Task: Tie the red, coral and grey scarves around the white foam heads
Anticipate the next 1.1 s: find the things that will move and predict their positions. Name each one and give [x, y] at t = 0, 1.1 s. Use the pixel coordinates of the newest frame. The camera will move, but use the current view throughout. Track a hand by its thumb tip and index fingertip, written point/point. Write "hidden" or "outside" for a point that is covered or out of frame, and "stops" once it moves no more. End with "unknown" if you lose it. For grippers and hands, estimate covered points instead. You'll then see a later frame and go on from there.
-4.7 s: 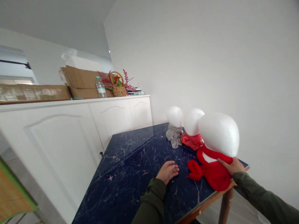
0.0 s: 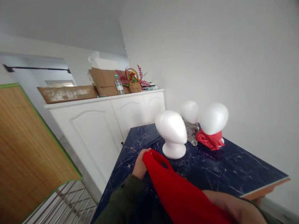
red scarf: [180, 193] [158, 169]
left hand: [152, 155]/[151, 153] [178, 147]/[168, 138]
right hand: outside/[189, 191] [183, 152]/[181, 145]

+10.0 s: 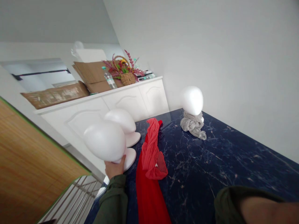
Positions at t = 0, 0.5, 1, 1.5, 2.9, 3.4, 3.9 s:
white foam head: [192, 103] [192, 103] [192, 103] [192, 103] [164, 145] [145, 155] [147, 157]
grey scarf: [193, 125] [193, 125] [193, 125] [193, 125] [192, 185] [177, 191] [178, 197]

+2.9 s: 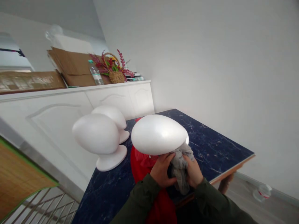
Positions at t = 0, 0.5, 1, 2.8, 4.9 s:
white foam head: [160, 134] [147, 141] [149, 141] [172, 130] [172, 130]
grey scarf: [180, 165] [169, 172] [170, 177] [170, 166] [167, 184]
left hand: [177, 179]/[175, 155] [161, 165]/[165, 156] [162, 165]/[163, 160] [148, 148]/[149, 147] [139, 141]/[143, 138]
right hand: [182, 154]/[180, 149] [168, 167]/[167, 158] [170, 167]/[178, 174] [193, 149]/[198, 143] [200, 213]/[173, 175]

